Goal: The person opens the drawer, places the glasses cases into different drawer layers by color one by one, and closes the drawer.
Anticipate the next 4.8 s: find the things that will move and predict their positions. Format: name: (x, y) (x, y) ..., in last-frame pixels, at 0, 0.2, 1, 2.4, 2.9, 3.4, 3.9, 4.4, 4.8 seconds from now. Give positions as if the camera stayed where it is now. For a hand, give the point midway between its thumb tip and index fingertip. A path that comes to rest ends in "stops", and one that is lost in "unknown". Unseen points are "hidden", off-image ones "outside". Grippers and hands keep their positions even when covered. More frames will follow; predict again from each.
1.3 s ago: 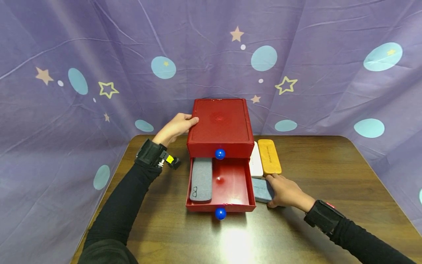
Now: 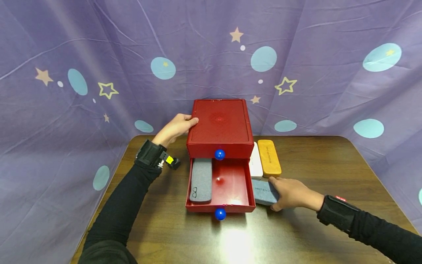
blue glasses case: (262, 192) (265, 193) (283, 184) (271, 165) (260, 168) (250, 173) (240, 170) (237, 171) (232, 172)
right hand: (275, 199) (277, 201) (297, 191) (282, 171) (271, 173) (265, 178) (254, 177) (251, 177) (247, 176)

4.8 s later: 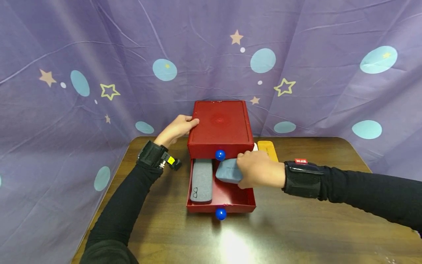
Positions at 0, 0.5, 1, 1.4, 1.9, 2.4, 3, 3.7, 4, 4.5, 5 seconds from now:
blue glasses case: (233, 172) (230, 173) (229, 176) (228, 176) (228, 174) (226, 173) (235, 185) (231, 190) stops
right hand: (247, 176) (246, 179) (243, 189) (237, 188) (237, 185) (235, 185) (229, 178) (227, 182) (227, 183) (227, 187) (226, 188)

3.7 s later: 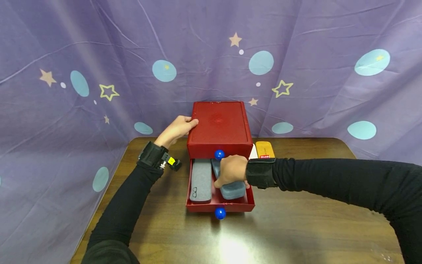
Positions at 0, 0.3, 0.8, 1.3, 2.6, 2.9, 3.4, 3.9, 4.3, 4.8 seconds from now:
blue glasses case: (231, 188) (231, 188) (231, 188) (232, 189) (231, 175) stops
right hand: (225, 182) (226, 183) (226, 187) (225, 188) (234, 186) (234, 187) (222, 193) (217, 218) (219, 234) (223, 236)

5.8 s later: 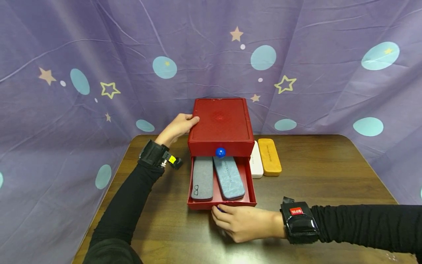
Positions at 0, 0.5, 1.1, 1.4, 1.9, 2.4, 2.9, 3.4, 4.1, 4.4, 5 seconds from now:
red drawer with blue knob: (222, 185) (221, 185) (221, 185) (221, 184) (222, 182) (221, 180) (221, 177) (221, 172) (220, 166) (220, 164) (221, 162)
right hand: (229, 231) (228, 230) (229, 227) (229, 227) (227, 224) (227, 216) (227, 206) (226, 195) (223, 183) (223, 180) (222, 175)

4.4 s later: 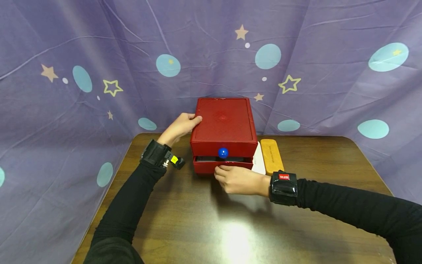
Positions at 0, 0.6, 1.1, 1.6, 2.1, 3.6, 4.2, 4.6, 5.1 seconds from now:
red drawer with blue knob: hidden (210, 172) (210, 172) (210, 172) (210, 172) (222, 172) (222, 171) (222, 173) (222, 178)
right hand: (226, 181) (224, 176) (224, 174) (224, 173) (221, 177) (224, 185) (224, 185) (224, 189) (225, 199)

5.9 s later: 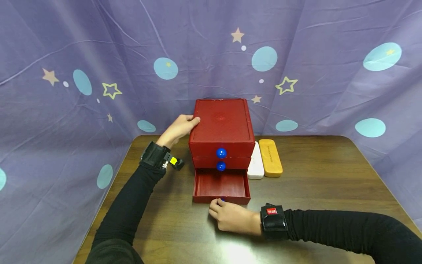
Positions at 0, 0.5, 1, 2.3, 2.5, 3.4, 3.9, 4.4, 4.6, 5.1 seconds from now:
right hand: (224, 219) (225, 227) (225, 234) (222, 236) (221, 225) (253, 153) (277, 136) (277, 144) (277, 151) (274, 163)

